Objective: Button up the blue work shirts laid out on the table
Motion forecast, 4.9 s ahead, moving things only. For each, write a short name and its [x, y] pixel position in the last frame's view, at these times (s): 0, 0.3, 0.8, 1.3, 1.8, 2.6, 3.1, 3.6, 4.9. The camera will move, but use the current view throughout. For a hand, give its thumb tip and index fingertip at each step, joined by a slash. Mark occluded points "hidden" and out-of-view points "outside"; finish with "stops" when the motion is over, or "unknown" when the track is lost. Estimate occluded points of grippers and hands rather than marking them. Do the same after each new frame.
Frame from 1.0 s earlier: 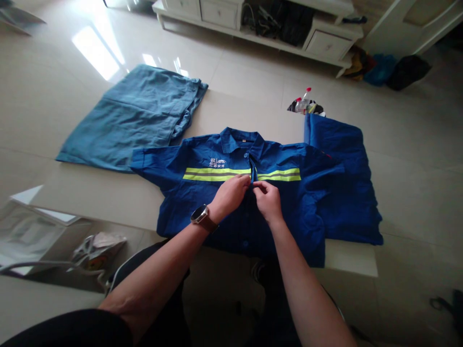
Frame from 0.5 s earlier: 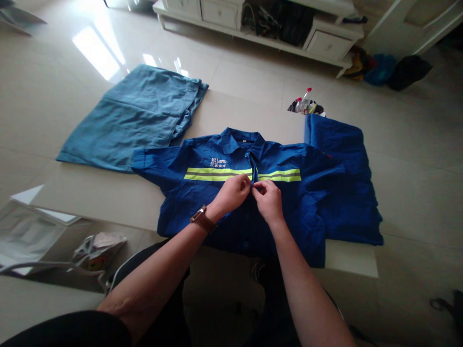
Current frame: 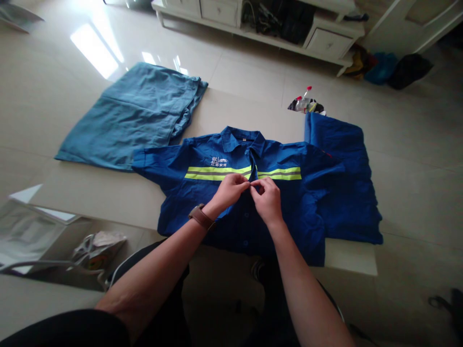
dark blue work shirt with reflective stripes: [244, 200] [244, 199] [245, 201] [247, 204] [245, 212] [243, 212] [249, 209] [244, 208] [245, 207]
left hand: [251, 184]/[248, 186] [251, 184]/[248, 183] [250, 191]/[251, 181] [251, 200]/[252, 194] [245, 209]/[251, 206] unknown
right hand: [252, 186]/[250, 188] [253, 184]/[254, 188] [254, 183]/[255, 186] [256, 183]/[256, 183] [254, 186]/[252, 186] [227, 209]/[226, 195] [251, 191]/[247, 190] [254, 189]/[251, 184] [253, 182]/[259, 179]

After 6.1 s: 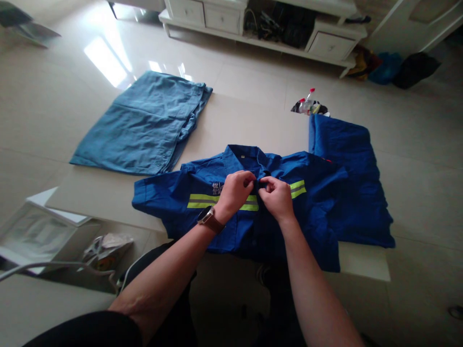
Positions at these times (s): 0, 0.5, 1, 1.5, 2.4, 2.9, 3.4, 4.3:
dark blue work shirt with reflective stripes: [250, 212] [249, 212] [249, 212] [249, 212] [250, 214] [245, 209] [245, 211] [250, 197]
left hand: [251, 183]/[256, 182] [255, 185]/[258, 183] [257, 183]/[255, 185] [256, 181]/[255, 182] [253, 186]/[256, 184] [207, 170]/[203, 165] unknown
right hand: [262, 189]/[257, 184] [257, 184]/[257, 186] [261, 182]/[260, 185] [258, 183]/[257, 184] [262, 181]/[263, 182] [289, 182]/[292, 180] [326, 182]/[331, 185] [341, 171]/[348, 171]

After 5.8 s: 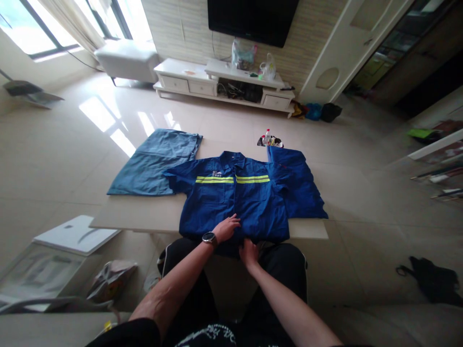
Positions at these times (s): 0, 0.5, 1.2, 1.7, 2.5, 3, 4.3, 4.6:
left hand: [230, 231]/[241, 228] [232, 233]/[240, 218] [225, 242]/[238, 225] [224, 243]/[238, 226] unknown
right hand: [242, 248]/[240, 243] [252, 225]/[253, 226] [285, 184]/[287, 188] [256, 192]/[254, 185] [253, 213]/[253, 204] [258, 216]/[257, 210] [287, 247]/[282, 249] [285, 247]/[282, 247]

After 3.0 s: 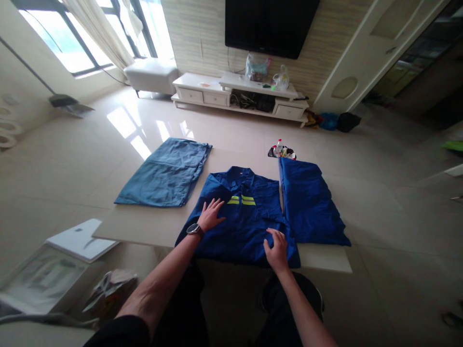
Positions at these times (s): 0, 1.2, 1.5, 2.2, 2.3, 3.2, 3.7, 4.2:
dark blue work shirt with reflective stripes: [239, 220] [239, 218] [238, 221] [239, 225] [241, 233] [240, 226] [240, 214] [240, 212]
right hand: [267, 239]/[266, 231] [301, 280]/[295, 279] [299, 280]/[295, 277] [295, 276]/[295, 265] [305, 271]/[301, 260] [337, 245]/[333, 241] [290, 225]/[294, 221] [285, 228]/[287, 225]

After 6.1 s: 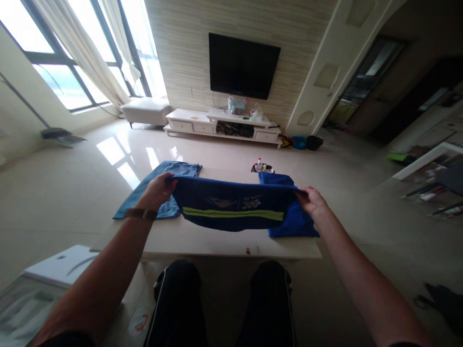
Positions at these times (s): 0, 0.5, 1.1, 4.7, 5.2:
dark blue work shirt with reflective stripes: [278, 175] [317, 154] [289, 207] stops

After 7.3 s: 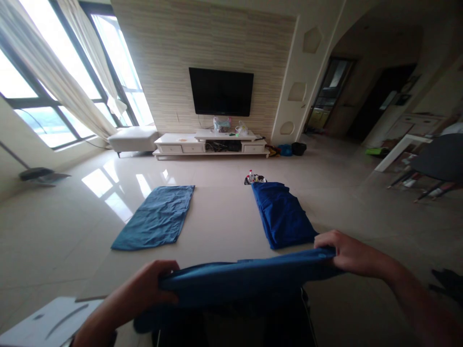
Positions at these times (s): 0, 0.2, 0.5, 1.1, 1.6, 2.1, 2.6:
light blue work shirt with reflective stripes: [242, 284] [229, 256] [220, 170] [225, 210] [225, 219] [224, 220] [223, 216]
left hand: [172, 284]/[174, 271] [166, 218]/[167, 216] [150, 117]/[142, 125] [186, 241]/[191, 240] [221, 247]/[223, 245] [221, 245]/[221, 247] [228, 232]/[225, 234]
right hand: [323, 256]/[325, 261] [288, 205]/[291, 208] [277, 118]/[277, 120] [272, 230]/[270, 229] [232, 253]/[232, 248] [230, 252]/[230, 250] [228, 229]/[230, 232]

